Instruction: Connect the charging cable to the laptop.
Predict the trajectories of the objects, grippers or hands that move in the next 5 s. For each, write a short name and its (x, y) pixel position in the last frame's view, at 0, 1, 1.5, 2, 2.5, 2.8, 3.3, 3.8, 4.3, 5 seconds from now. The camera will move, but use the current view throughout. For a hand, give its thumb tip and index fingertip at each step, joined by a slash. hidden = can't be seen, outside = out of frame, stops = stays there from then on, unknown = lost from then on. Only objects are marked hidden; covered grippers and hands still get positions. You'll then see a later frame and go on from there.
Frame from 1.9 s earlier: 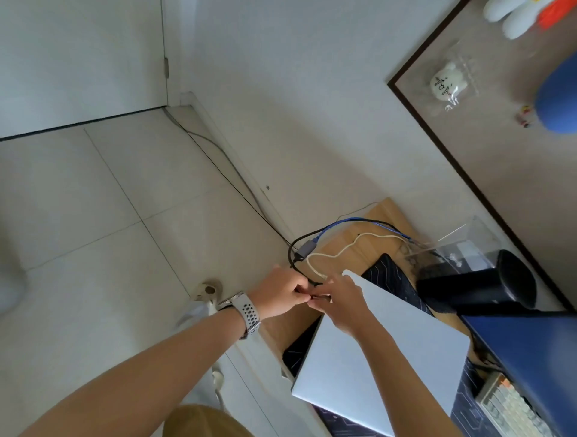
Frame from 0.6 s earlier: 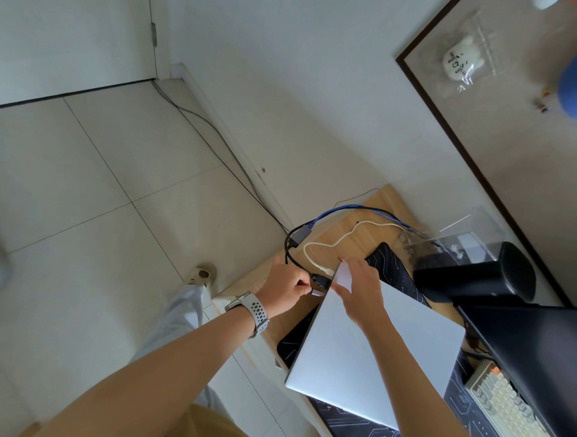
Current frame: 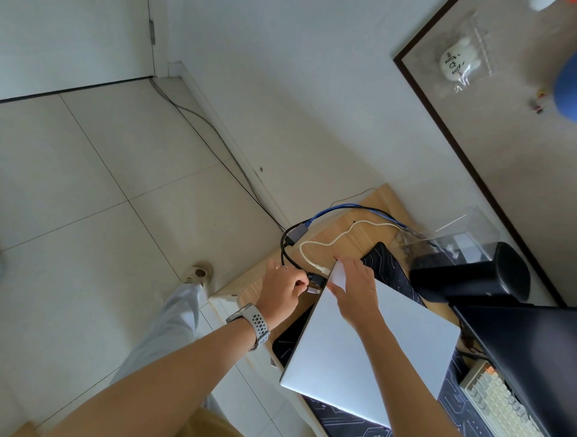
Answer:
thin white cable: (346, 198) (346, 198) (346, 198) (346, 198) (346, 198) (346, 198) (346, 198) (333, 189) (326, 188) (317, 204)
left hand: (304, 277)/(306, 283) (296, 297)/(307, 301) (301, 296)/(303, 298) (296, 297)/(304, 301) (294, 300)/(300, 303) (299, 302)/(300, 304) (338, 257)/(324, 262) (307, 184)/(304, 174) (294, 167)/(295, 165) (291, 183)/(291, 184)
right hand: (329, 280)/(336, 254) (329, 281)/(336, 253) (330, 282)/(336, 253) (331, 282)/(335, 253) (329, 280)/(334, 253) (329, 280)/(334, 254) (331, 274)/(337, 254) (361, 216)/(362, 205) (361, 188)/(361, 185) (351, 194)/(347, 199)

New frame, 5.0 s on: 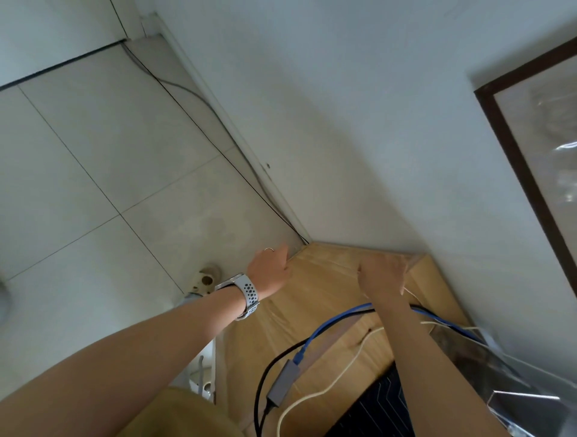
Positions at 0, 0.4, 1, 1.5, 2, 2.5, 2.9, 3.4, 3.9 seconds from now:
thin white cable: (325, 268) (344, 282) (373, 311) (392, 327) (429, 363) (465, 393) outside outside outside
left hand: (283, 265)/(285, 263) (309, 282)/(311, 273) (348, 311)/(343, 317) (389, 342)/(396, 328) (430, 394)/(434, 375) outside outside outside unknown
right hand: (371, 274)/(364, 277) (380, 291)/(373, 295) (414, 332)/(408, 337) (334, 363)/(351, 328) (418, 379)/(406, 390) outside/(426, 433) outside unknown

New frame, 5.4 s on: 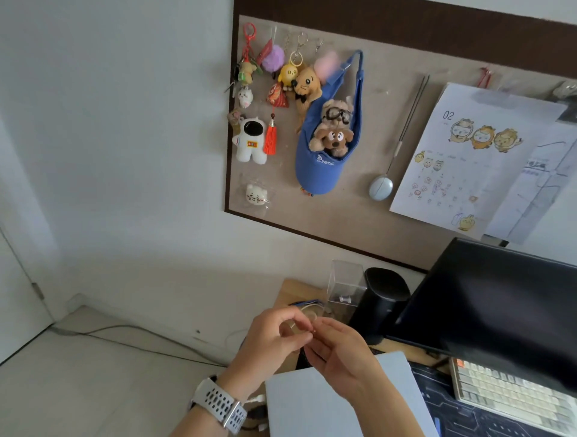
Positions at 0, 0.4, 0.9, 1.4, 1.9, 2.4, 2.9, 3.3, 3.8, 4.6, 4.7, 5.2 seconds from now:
thin white cable: (311, 311) (269, 360) (251, 385) (220, 407) (224, 428) (232, 431) (235, 430) (222, 351) (222, 348) (219, 342) (217, 337) hidden
left hand: (310, 335)/(311, 332) (271, 342)/(272, 343) (235, 370)/(240, 363) (231, 417)/(224, 409) outside outside outside outside outside (250, 433)/outside (240, 417)/(239, 436) (250, 328)/(255, 326)
right hand: (310, 325)/(305, 325) (268, 345)/(260, 345) (246, 365)/(239, 365) (278, 384)/(265, 382) (271, 400)/(271, 373) (271, 397)/(270, 372) (270, 397)/(269, 371) (271, 393)/(271, 370) (274, 394)/(273, 372) (266, 390)/(270, 364) (262, 373)/(269, 349) (329, 333)/(342, 305)

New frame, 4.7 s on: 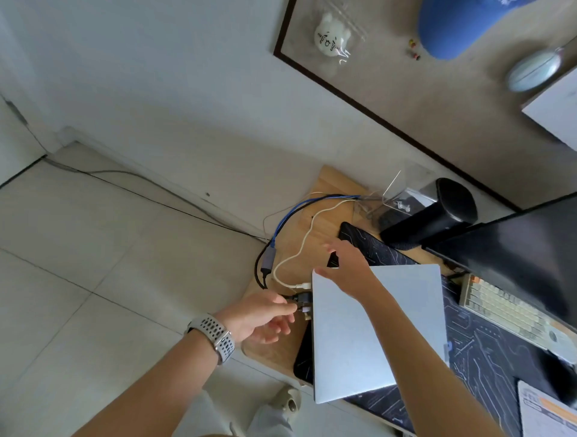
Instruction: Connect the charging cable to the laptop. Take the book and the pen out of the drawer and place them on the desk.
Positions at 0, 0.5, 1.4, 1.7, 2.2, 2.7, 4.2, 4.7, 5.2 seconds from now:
wooden drawer with white front: hidden (269, 357) (269, 357) (269, 357) (269, 357) (269, 357) (269, 357) (284, 368) (288, 391)
left hand: (297, 306)/(293, 321) (337, 234)/(337, 230) outside outside outside outside (291, 425)/(289, 377) (281, 426)/(284, 380) outside/(267, 425)
right hand: (315, 268)/(322, 244) (454, 268)/(477, 237) outside outside outside outside outside/(329, 390) outside/(328, 402) outside

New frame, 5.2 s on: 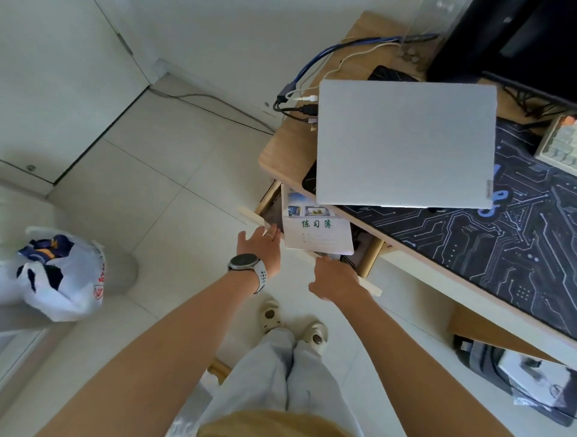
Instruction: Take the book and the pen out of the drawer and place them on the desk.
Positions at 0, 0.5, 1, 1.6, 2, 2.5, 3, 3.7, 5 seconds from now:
wooden drawer with white front: (316, 240) (310, 249) (300, 266) (293, 267) stops
exercise book: (316, 221) (316, 221) (316, 221) (299, 266) (300, 270) (306, 262) (316, 277) (373, 289) outside
left hand: (271, 258)/(278, 226) (260, 277)/(263, 259) (236, 313)/(236, 305) (246, 297)/(240, 291) (255, 285)/(251, 278) (252, 283)/(258, 276) (251, 289)/(262, 282) (322, 311)/(339, 316) outside
right hand: (318, 284)/(321, 270) (297, 315)/(303, 306) (268, 346)/(279, 340) (312, 317)/(313, 320) (314, 313)/(323, 307) (322, 314)/(321, 300) (325, 337)/(321, 316) (425, 381)/(419, 357) outside

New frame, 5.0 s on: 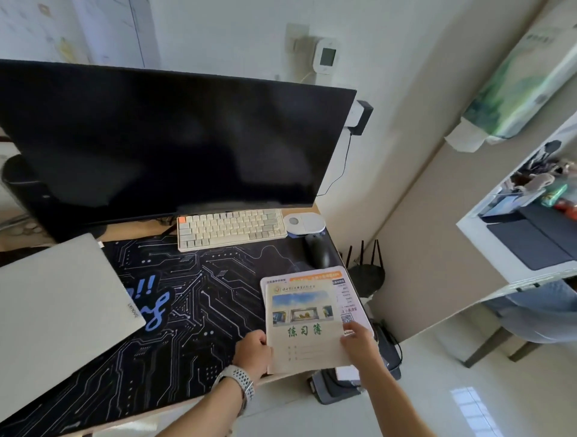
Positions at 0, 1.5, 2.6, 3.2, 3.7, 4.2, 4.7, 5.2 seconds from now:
green pen: hidden hidden outside outside outside (103, 435) (299, 308) (345, 299)
left hand: (263, 348)/(268, 351) outside outside outside outside outside (208, 351)/(203, 351) (243, 315)/(241, 318)
right hand: (348, 341)/(337, 330) (183, 385)/(170, 339) outside outside outside (103, 432)/outside (303, 302)/(296, 302) (340, 289)/(339, 286)

